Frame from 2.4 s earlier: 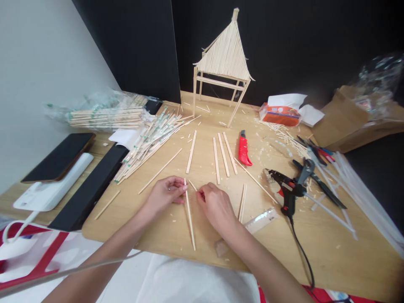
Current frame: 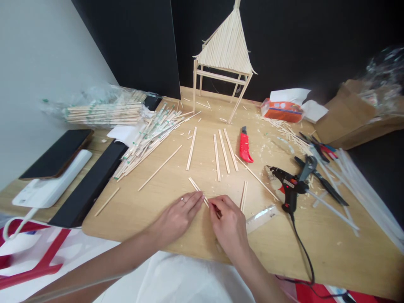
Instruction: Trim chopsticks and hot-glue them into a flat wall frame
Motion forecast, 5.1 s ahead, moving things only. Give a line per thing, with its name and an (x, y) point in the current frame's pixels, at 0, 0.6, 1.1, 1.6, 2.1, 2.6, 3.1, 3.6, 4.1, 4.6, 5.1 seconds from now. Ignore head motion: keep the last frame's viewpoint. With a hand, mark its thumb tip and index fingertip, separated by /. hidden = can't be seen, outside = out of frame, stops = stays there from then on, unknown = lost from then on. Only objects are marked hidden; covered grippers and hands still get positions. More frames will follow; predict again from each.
single trimmed chopstick: (203, 198) (206, 202) (206, 202) (206, 202) (207, 203) (207, 204) (196, 198) (197, 196) (209, 187) (208, 185) (207, 183)
single trimmed chopstick: (205, 197) (209, 202) (209, 200) (208, 200) (209, 202) (209, 203) (198, 198) (198, 195) (211, 185) (209, 183) (208, 180)
glued chopstick pair: (243, 200) (243, 200) (243, 200) (243, 200) (243, 215) (249, 214) (252, 211) (247, 207) (246, 204) (216, 192) (209, 188)
left hand: (191, 211)/(206, 200) (190, 210)/(206, 200) (191, 210)/(204, 200) (190, 209)/(204, 200) (189, 208)/(204, 199) (195, 202)/(206, 199) (185, 196)/(195, 196) (187, 192)/(194, 192) (202, 183)/(207, 178) (221, 168)/(216, 166) (211, 164)/(206, 163)
right hand: (214, 205)/(207, 203) (237, 203)/(229, 199) (227, 229)/(223, 228) (227, 230)/(222, 229) (242, 210)/(246, 216) (250, 209)/(250, 214) (253, 207)/(252, 212) (249, 205)/(246, 209) (246, 199)/(242, 204) (217, 189)/(213, 193) (211, 194)/(209, 191)

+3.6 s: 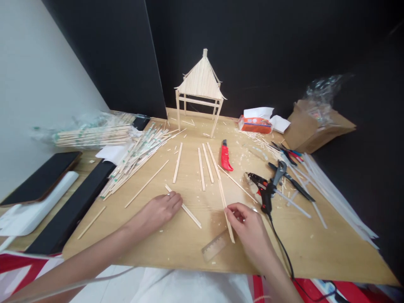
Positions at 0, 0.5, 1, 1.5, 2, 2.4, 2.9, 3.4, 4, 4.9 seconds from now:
single trimmed chopstick: (183, 207) (194, 197) (192, 195) (190, 193) (187, 190) stops
single trimmed chopstick: (184, 206) (195, 194) (193, 192) (190, 190) (187, 187) stops
glued chopstick pair: (226, 211) (225, 207) (196, 197) (189, 194) (182, 178) (183, 176) (190, 171) (193, 170) (209, 182) (185, 163)
red utility knife: (225, 157) (225, 157) (225, 157) (225, 157) (225, 157) (225, 157) (225, 157) (225, 157) (225, 157) (218, 178)
left hand: (173, 204)/(181, 204) (187, 194)/(192, 189) (200, 178)/(198, 176) (193, 175)/(189, 175) (176, 163)/(173, 165) (177, 163)/(172, 166) (175, 163)/(175, 167) (177, 165)/(177, 167) (210, 191)/(213, 190) (191, 169)/(191, 171)
right hand: (228, 210)/(227, 214) (224, 203)/(223, 209) (199, 198)/(196, 201) (193, 202)/(192, 200) (203, 198)/(199, 202) (202, 196)/(202, 201) (218, 183)/(215, 189) (220, 182)/(217, 186) (217, 184)/(212, 188) (214, 178)/(211, 172)

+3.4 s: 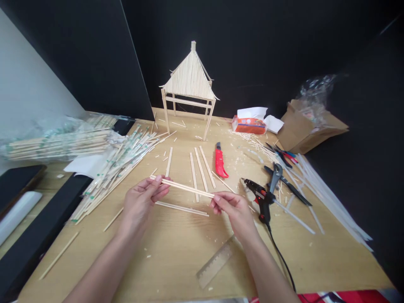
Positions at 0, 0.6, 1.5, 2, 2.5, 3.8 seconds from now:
glued chopstick pair: (183, 187) (201, 205) (176, 185) (179, 186) (181, 187) (176, 190)
red utility knife: (220, 162) (220, 162) (213, 192) (211, 197) (211, 199) (208, 199)
left hand: (165, 178)/(165, 180) (204, 212)/(207, 208) (181, 184)/(181, 185) (185, 186)/(183, 189) (188, 188)/(186, 189) (188, 189)/(180, 194)
right hand: (215, 196)/(212, 200) (211, 201)/(205, 206) (207, 194)/(204, 185) (204, 200)/(206, 182) (203, 201)/(206, 184) (205, 197)/(208, 180)

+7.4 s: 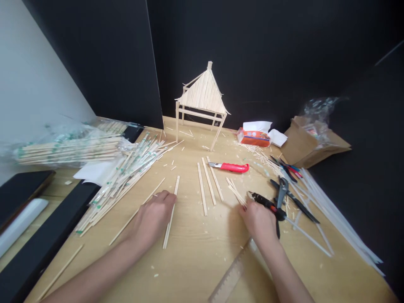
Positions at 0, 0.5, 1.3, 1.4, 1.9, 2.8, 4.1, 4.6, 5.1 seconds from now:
single trimmed chopstick: (239, 200) (220, 189) stops
glued chopstick pair: (240, 198) (222, 208) (292, 215) (297, 222) (281, 201) (259, 202) (188, 200) stops
glued chopstick pair: (172, 211) (172, 212) (171, 210) (172, 210) (172, 210) (170, 223) (165, 224) stops
black hot glue gun: (271, 210) (256, 224) (277, 216) stops
left hand: (173, 200)/(175, 201) (175, 207)/(181, 197) (168, 209)/(180, 196) (167, 209)/(180, 196) (169, 208)/(180, 195) (167, 217)/(176, 201) (162, 222)/(171, 207) stops
right hand: (245, 206)/(248, 211) (228, 213)/(223, 205) (291, 214)/(292, 206) (294, 220)/(293, 210) (279, 215)/(285, 210) (247, 201)/(253, 205) (196, 204)/(190, 194) (201, 206)/(188, 196) (201, 203)/(188, 193)

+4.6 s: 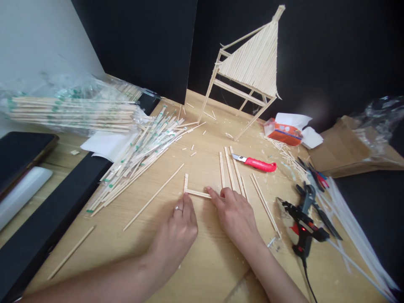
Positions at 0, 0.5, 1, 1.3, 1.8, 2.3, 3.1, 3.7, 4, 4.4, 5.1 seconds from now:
glued chopstick pair: (207, 195) (207, 193) (207, 192) (208, 191) (207, 191) (208, 191) (214, 189) (214, 188) (212, 186) (206, 182) (206, 181)
glued chopstick pair: (222, 174) (222, 174) (222, 174) (222, 174) (222, 174) (222, 174) (222, 180) (225, 187) (227, 196) (226, 201) (229, 213)
left hand: (180, 216)/(190, 198) (179, 215)/(188, 198) (180, 214)/(189, 198) (180, 214)/(189, 198) (179, 214)/(189, 198) (181, 203)/(189, 196) (188, 193)/(198, 189) (188, 192)/(199, 188) (189, 192)/(196, 187) (185, 188)/(188, 184) (186, 188)/(189, 184)
right hand: (222, 203)/(209, 189) (222, 199)/(209, 186) (223, 197)/(208, 185) (222, 197)/(208, 185) (221, 197)/(207, 185) (220, 196)/(207, 185) (229, 203)/(230, 202) (235, 215)/(234, 217) (235, 229)/(235, 232) (235, 240)/(234, 243) (238, 226)/(234, 219)

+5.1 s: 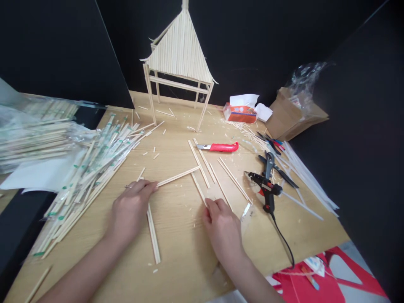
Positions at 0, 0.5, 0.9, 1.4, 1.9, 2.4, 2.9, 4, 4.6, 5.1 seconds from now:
glued chopstick pair: (174, 178) (173, 178) (173, 178) (173, 178) (173, 178) (173, 180) (168, 188) (161, 192) (161, 192) (148, 200)
glued chopstick pair: (151, 221) (150, 219) (150, 220) (150, 220) (150, 220) (149, 222) (142, 230) (138, 237) stops
glued chopstick pair: (204, 200) (181, 218) (171, 221) (208, 203) (194, 210) (205, 202) (200, 195) (201, 200) stops
left hand: (152, 192)/(157, 187) (150, 193)/(157, 187) (151, 192)/(156, 187) (152, 191)/(156, 187) (153, 191)/(155, 187) (152, 191)/(156, 189) (145, 200)/(150, 195) (136, 210)/(143, 203) (140, 207)/(141, 203) (183, 186)/(185, 182)
right hand: (211, 209)/(207, 204) (191, 244)/(178, 223) (182, 243)/(174, 218) (214, 218)/(210, 203) (202, 228)/(196, 208) (213, 215)/(203, 199) (207, 208)/(198, 195) (197, 187)/(192, 178) (192, 183)/(187, 182) (192, 184)/(187, 181)

